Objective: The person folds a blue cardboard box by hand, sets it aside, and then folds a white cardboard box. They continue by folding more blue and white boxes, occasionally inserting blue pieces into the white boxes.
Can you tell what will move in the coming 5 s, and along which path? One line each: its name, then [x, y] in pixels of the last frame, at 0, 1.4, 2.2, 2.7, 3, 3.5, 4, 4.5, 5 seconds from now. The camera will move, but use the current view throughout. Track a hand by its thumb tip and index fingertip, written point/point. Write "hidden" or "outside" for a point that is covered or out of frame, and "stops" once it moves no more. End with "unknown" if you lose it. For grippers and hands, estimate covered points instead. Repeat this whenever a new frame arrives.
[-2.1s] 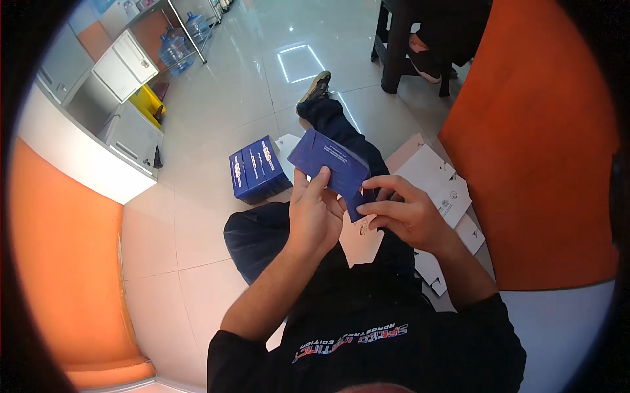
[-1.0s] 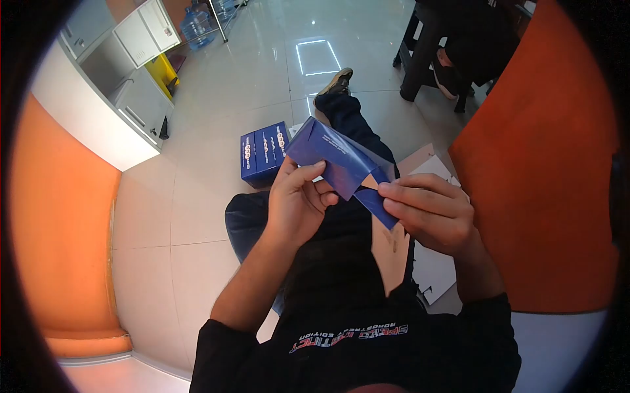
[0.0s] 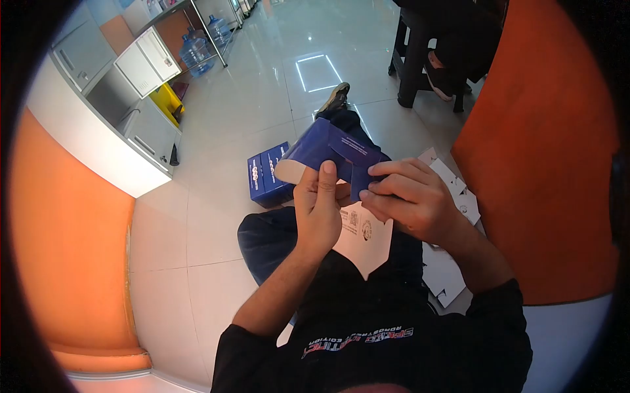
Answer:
blue cardboard box with white interior: [340, 162] [299, 140] [304, 148] [300, 158] [299, 156] [300, 159] [302, 163] [303, 166] [303, 171]
left hand: [322, 160]/[336, 152] [298, 196]/[304, 177] [285, 164]/[278, 151] [288, 167]/[278, 152] stops
right hand: [372, 205]/[368, 193] [341, 175]/[353, 138] [305, 156]/[307, 152] [301, 166]/[302, 158] [301, 143]/[310, 128] [299, 141]/[297, 139] [303, 150]/[302, 147] [302, 153]/[300, 152] [295, 160]/[295, 159]

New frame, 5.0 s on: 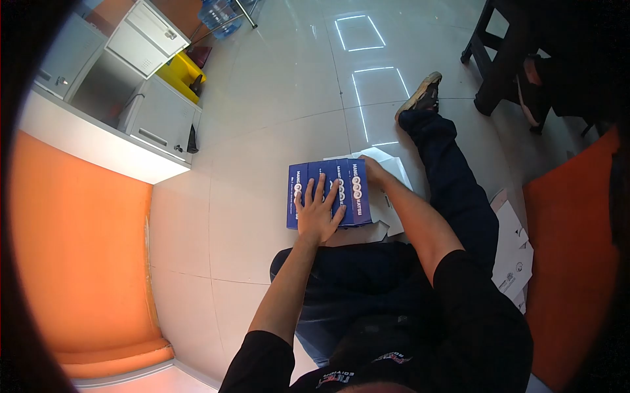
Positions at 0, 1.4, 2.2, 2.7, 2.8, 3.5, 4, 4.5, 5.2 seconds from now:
left hand: [343, 204]/[336, 178] [344, 203]/[338, 179] [345, 202]/[339, 178] [343, 201]/[336, 178] [343, 200]/[336, 177] [317, 181]/[305, 162] [318, 183]/[303, 164] [304, 168]/[296, 161] [308, 196]/[293, 178]
right hand: [349, 174]/[348, 170] [367, 224]/[371, 217] [364, 227]/[365, 223] [350, 201]/[349, 200] [346, 195]/[344, 193] [353, 193]/[356, 192] [351, 190]/[353, 187] [352, 191]/[354, 187] [352, 187]/[352, 181]

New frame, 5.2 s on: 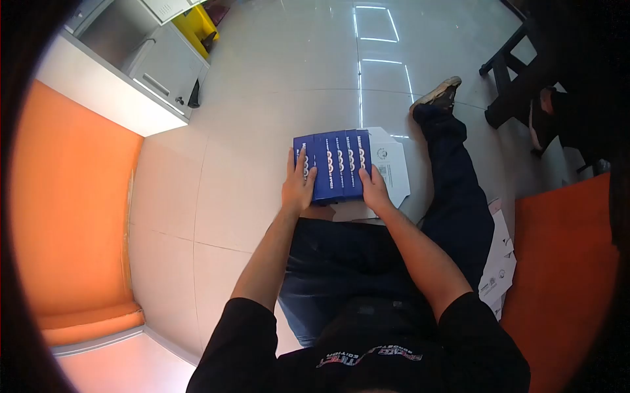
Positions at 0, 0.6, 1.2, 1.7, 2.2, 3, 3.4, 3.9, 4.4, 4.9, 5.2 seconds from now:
blue, orange and white box blank: [498, 248] [498, 248] [498, 248] [498, 248] [485, 258] [492, 272] [497, 276] [532, 280] [570, 299] [483, 366] [490, 375]
left hand: [314, 164]/[302, 144] [338, 181]/[332, 152] [338, 179]/[331, 149] [330, 196]/[327, 170] [324, 216]/[316, 193] [313, 244]/[305, 228] [314, 244]/[307, 228] [317, 249]/[313, 235] [430, 345]/[452, 345] [436, 381]/[455, 380] [438, 376]/[442, 368]
right hand: [360, 163]/[360, 158] [365, 162]/[361, 164] [373, 156]/[369, 158] [511, 229]/[518, 223] [489, 292]/[497, 293] [510, 294]/[508, 298] [519, 290]/[519, 292] [556, 285]/[555, 283] [571, 330]/[577, 314] [549, 334]/[547, 312] [533, 372]/[556, 341]

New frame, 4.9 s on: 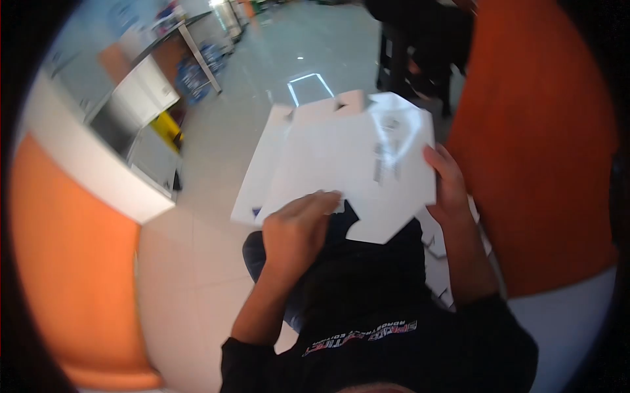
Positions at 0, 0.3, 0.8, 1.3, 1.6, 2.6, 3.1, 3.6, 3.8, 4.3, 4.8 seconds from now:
blue, orange and white box blank: [330, 162] [359, 171] [378, 198] [390, 218] [371, 223] [366, 236] [350, 214] [350, 217] [361, 222] [341, 221] [350, 228]
left hand: [329, 209]/[337, 195] [324, 201]/[324, 195] [362, 233]/[363, 213] [363, 231]/[363, 222] [361, 227]/[359, 217] [370, 229]/[373, 218] [382, 252]/[386, 247] [384, 238]/[387, 230] [377, 230]/[377, 225] [382, 240]/[386, 223] [377, 236]/[383, 235]
right hand: [430, 143]/[414, 138] [414, 154]/[416, 128] [393, 189]/[398, 164] [420, 209]/[408, 185] [411, 200]/[395, 191] [371, 214]/[355, 205] [381, 239]/[372, 236] [388, 229]/[367, 221] [378, 215]/[354, 198] [372, 231]/[348, 230] [386, 221]/[367, 203]

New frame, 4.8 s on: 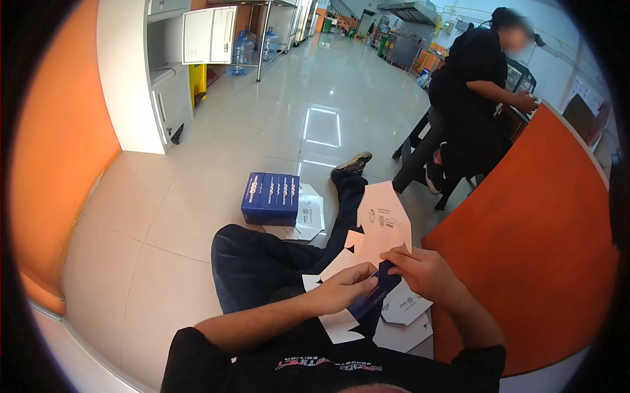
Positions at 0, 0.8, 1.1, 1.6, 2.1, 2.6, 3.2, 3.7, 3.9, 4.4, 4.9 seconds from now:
blue, orange and white box blank: [364, 263] [367, 266] [369, 266] [365, 260] [361, 257] [360, 243] [349, 202] [342, 211] [343, 214] [327, 226] [327, 216]
left hand: [376, 279]/[378, 280] [370, 289]/[377, 280] [369, 296]/[373, 297] [371, 284]/[374, 287] [360, 263]/[369, 269] [344, 218]/[355, 215] [341, 198]/[332, 182] [350, 212]/[346, 194] [358, 218]/[353, 200] [349, 243]/[347, 219] [324, 213]/[337, 215]
right hand: [391, 270]/[386, 250] [395, 277]/[380, 262] [393, 281]/[380, 264] [391, 276]/[379, 260] [381, 276]/[371, 263] [372, 283]/[374, 262] [371, 263]/[376, 232] [366, 248]/[369, 228] [364, 240]/[367, 221] [352, 249]/[374, 213] [346, 248]/[362, 220]

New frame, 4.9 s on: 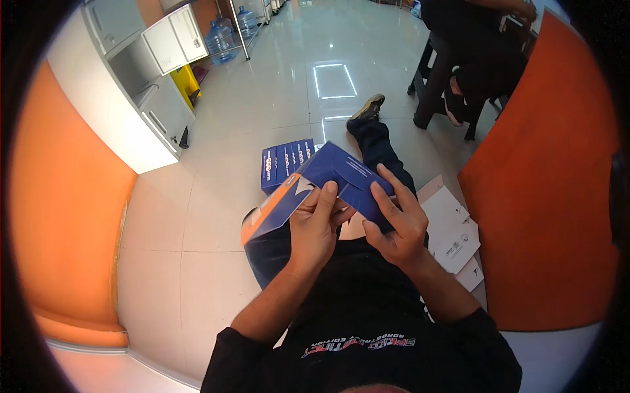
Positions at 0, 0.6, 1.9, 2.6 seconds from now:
blue, orange and white box blank: [330, 185] [319, 167] [397, 229] [401, 224]
left hand: [325, 181]/[343, 179] [306, 169]/[322, 160] [384, 300]/[405, 255] [401, 226]/[393, 230]
right hand: [361, 216]/[371, 181] [347, 221]/[362, 181] [425, 241]/[430, 221] [427, 226]/[437, 207]

